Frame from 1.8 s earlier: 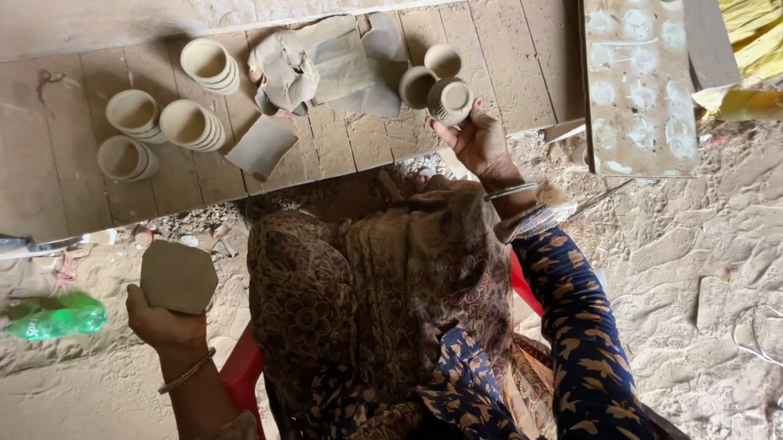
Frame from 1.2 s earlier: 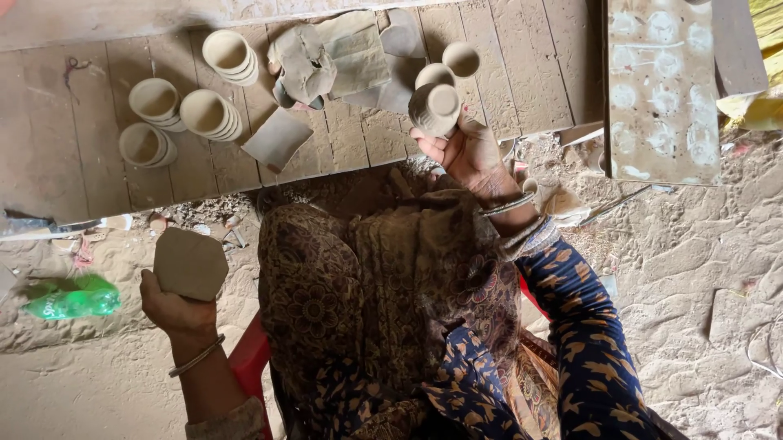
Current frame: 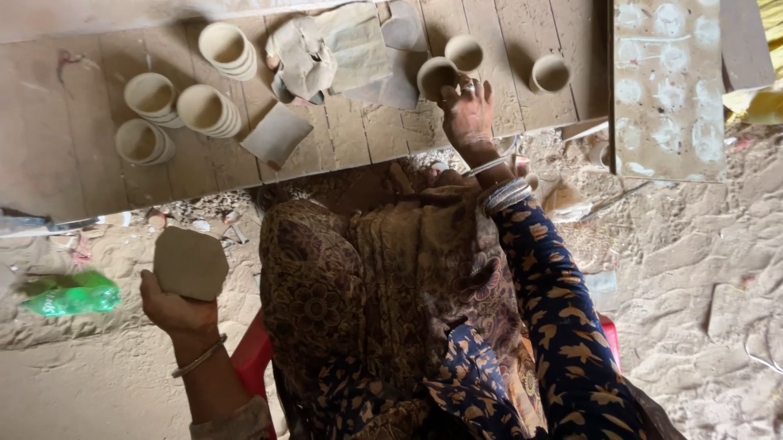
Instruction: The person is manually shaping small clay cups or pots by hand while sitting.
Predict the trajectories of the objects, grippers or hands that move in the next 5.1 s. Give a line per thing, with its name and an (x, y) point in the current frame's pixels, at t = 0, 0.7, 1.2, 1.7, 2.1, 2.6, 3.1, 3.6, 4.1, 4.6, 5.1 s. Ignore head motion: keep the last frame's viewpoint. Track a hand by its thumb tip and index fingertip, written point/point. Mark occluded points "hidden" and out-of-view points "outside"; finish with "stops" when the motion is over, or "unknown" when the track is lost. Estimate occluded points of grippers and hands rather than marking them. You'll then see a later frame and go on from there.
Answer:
flat sandpaper piece: (190, 263) (194, 262) (318, 207) (399, 213) (321, 164) (330, 162) (373, 215) (345, 204) (375, 217) (343, 171) (349, 158)
small clay cup: (437, 78) (437, 120) (414, 176) hidden hidden hidden hidden hidden hidden hidden hidden
left hand: (140, 278)/(162, 244) (144, 275)/(169, 243) (333, 226)/(314, 176) (417, 243)/(437, 220) (345, 170)/(319, 134) (327, 161)/(342, 144) (413, 241)/(412, 218) (323, 168)/(349, 159) (415, 271)/(415, 239) (345, 174)/(347, 150) (361, 155)/(374, 141)
right hand: (440, 104)/(442, 73) (454, 119)/(424, 113) (447, 125)/(392, 172) (366, 185)/(359, 176) (362, 172)/(358, 167) (342, 183)/(337, 168) (361, 176)/(358, 175) (341, 194)/(338, 168) (364, 177)/(358, 180) (367, 177)/(373, 156) (365, 153)/(373, 143)

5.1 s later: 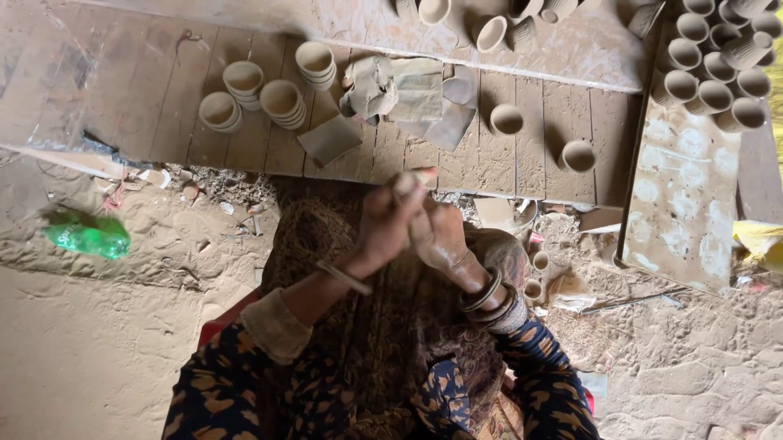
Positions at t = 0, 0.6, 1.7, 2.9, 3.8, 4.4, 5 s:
flat sandpaper piece: (406, 186) hidden hidden (391, 195) (430, 215) (420, 223) (426, 227)
small clay cup: hidden hidden hidden (408, 225) (443, 209) (433, 220) (438, 221)
left hand: (418, 186)/(431, 180) (429, 237)/(437, 211) (477, 243)/(478, 202) (381, 174)/(398, 178) (435, 236)/(437, 209) (421, 254)/(426, 241) (430, 237)/(445, 238)
right hand: (423, 185)/(433, 179) (411, 209)/(408, 211) (423, 173)/(435, 170) (423, 217)/(413, 211) (433, 209)/(451, 198) (428, 208)/(415, 204) (454, 209)/(436, 191)

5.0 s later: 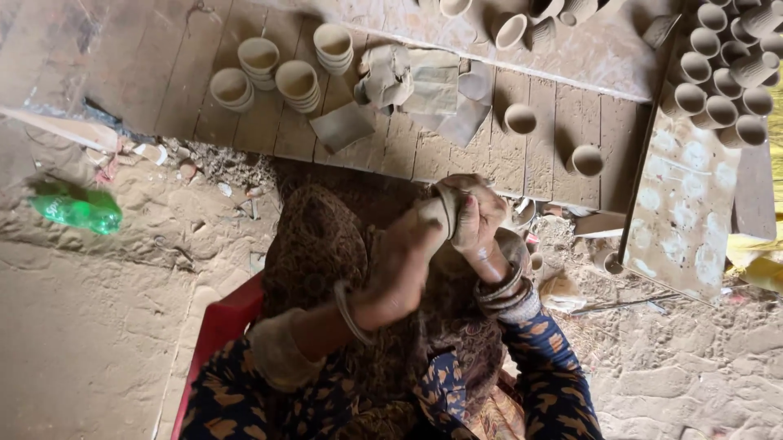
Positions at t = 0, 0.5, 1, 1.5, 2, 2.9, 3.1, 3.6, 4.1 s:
flat sandpaper piece: (436, 216) (437, 223) (436, 211) (419, 212) (428, 208) (418, 218) (413, 220) (430, 222) (426, 218)
small clay cup: (448, 210) hidden hidden hidden hidden (428, 217) (426, 212) (432, 212) (432, 203)
left hand: (440, 226)/(454, 228) (448, 241)/(457, 220) (438, 247)/(443, 232) (441, 223)/(445, 203) (435, 239)/(438, 218) (405, 205)/(406, 184) (424, 231)/(431, 225) (438, 219)/(435, 192) (434, 227)/(435, 210)
right hand: (466, 198)/(447, 181) (462, 192)/(433, 184) (443, 194)/(428, 191) (441, 186)/(423, 180) (447, 184)/(426, 188) (419, 202)/(412, 196) (421, 195)/(417, 184) (428, 199)/(432, 179) (451, 181)/(418, 194)

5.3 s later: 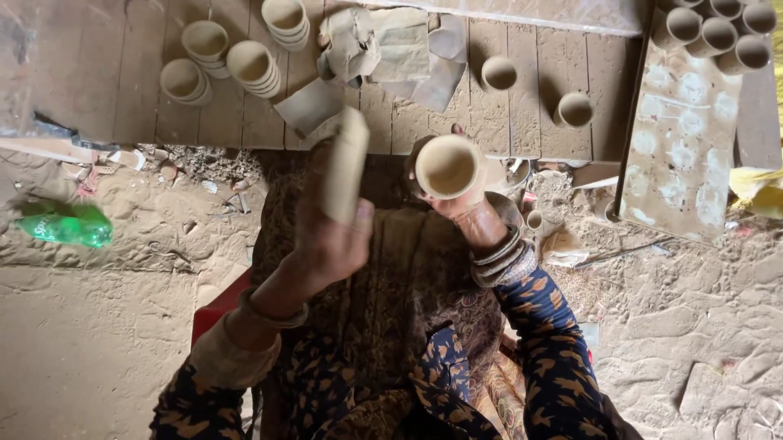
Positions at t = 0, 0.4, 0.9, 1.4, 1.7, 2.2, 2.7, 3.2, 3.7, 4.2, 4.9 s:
flat sandpaper piece: (346, 165) (435, 244) (337, 154) (392, 214) (387, 209) (369, 202) (368, 194) (378, 175) (322, 188) (349, 169) (390, 182)
small clay cup: (448, 167) (419, 183) (391, 198) (397, 191) (403, 186) (384, 195) (407, 183) (429, 171) (451, 160) (444, 184) (408, 182)
left hand: (363, 196)/(358, 163) (444, 291)/(473, 243) (353, 173)/(343, 125) (417, 211)/(415, 168) (397, 167)/(370, 118) (380, 159)/(383, 137) (369, 139)/(377, 117) (367, 127)/(381, 108) (290, 144)/(329, 139) (346, 173)/(346, 150) (413, 202)/(410, 191)
right hand: (472, 137)/(426, 159) (426, 179)/(446, 166) (392, 196)/(392, 185) (388, 197)/(387, 182) (396, 196)/(389, 185) (375, 196)/(365, 173) (379, 190)/(374, 184) (381, 200)/(381, 204) (489, 135)/(446, 132) (466, 149)/(434, 149) (399, 173)/(400, 164)

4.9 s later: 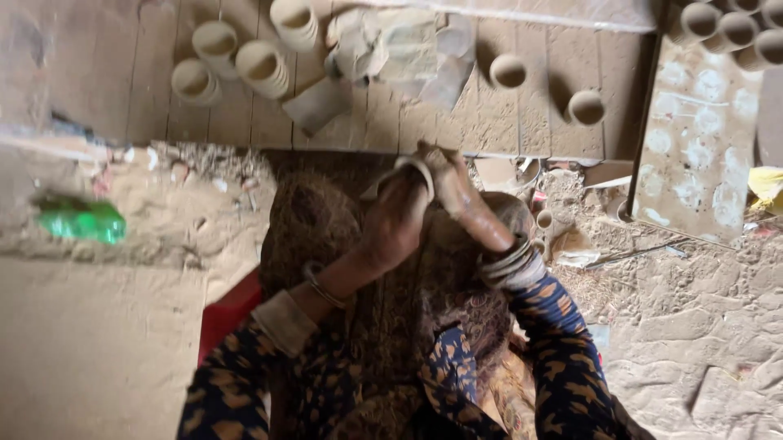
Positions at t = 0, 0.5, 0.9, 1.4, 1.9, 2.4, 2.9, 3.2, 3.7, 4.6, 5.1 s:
flat sandpaper piece: (404, 175) (327, 167) (241, 193) (268, 192) (261, 184) (313, 182) (298, 166) (285, 173) (286, 180) (266, 185) (263, 183)
small clay cup: (586, 108) (586, 108) (586, 108) (586, 108) (586, 108) (586, 108) (586, 108) (586, 108) (586, 108) (615, 125) (584, 100)
small clay cup: (422, 175) (419, 159) (314, 121) (306, 111) (301, 131) (302, 133) (304, 137) (234, 185) (286, 50) (297, 51) (297, 51)
left hand: (427, 196)/(424, 185) (337, 165)/(335, 146) (235, 190)/(223, 177) (261, 188)/(257, 173) (252, 182)/(255, 169) (287, 173)/(304, 155) (299, 173)/(305, 150) (246, 166)/(272, 145) (248, 172)/(272, 157) (222, 177)/(249, 157) (219, 176)/(244, 157)
right hand: (414, 165)/(415, 155) (443, 145)/(430, 145) (366, 111)/(343, 110) (361, 117)/(335, 121) (360, 121)/(339, 124) (348, 175)/(344, 154) (354, 175)/(351, 166) (297, 220)/(279, 215) (322, 102)/(323, 82) (593, 157)/(627, 139) (586, 131)/(562, 117)

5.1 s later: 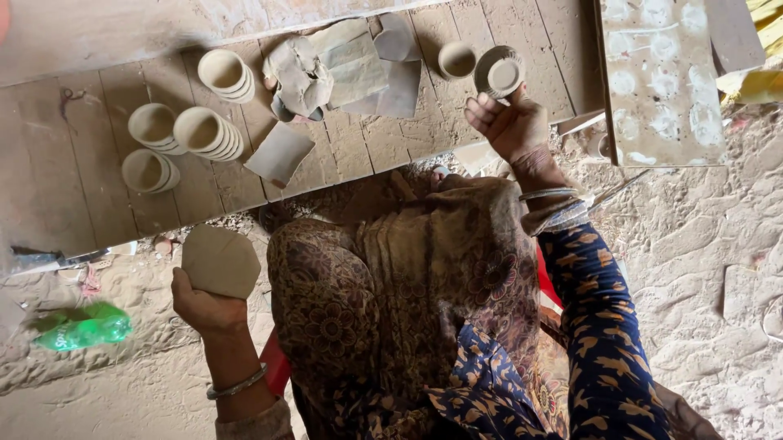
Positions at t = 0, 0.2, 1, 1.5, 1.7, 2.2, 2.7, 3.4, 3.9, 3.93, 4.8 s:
small clay cup: (499, 73) (480, 86) (416, 143) (532, 71) (516, 40) (516, 40) (516, 40) (516, 40) (520, 38) (519, 41) (584, 231)
small clay cup: (456, 60) (456, 60) (456, 60) (456, 60) (449, 62) (443, 85) (445, 97) (544, 68) hidden hidden hidden
left hand: (171, 274)/(191, 242) (171, 274)/(190, 242) (172, 270)/(192, 237) (170, 271)/(192, 239) (175, 274)/(195, 242) (174, 269)/(196, 237) (173, 267)/(194, 235) (174, 266)/(198, 235) (180, 260)/(201, 232) (181, 260)/(201, 232) (179, 269)/(204, 238)
right hand: (519, 91)/(491, 84) (499, 95)/(466, 89) (438, 124)/(438, 120) (484, 102)/(505, 78) (453, 86)/(450, 65) (459, 98)/(452, 88) (467, 108)/(458, 99) (541, 71)/(540, 62) (506, 60)/(506, 45) (504, 63)/(505, 50) (578, 236)/(579, 237)

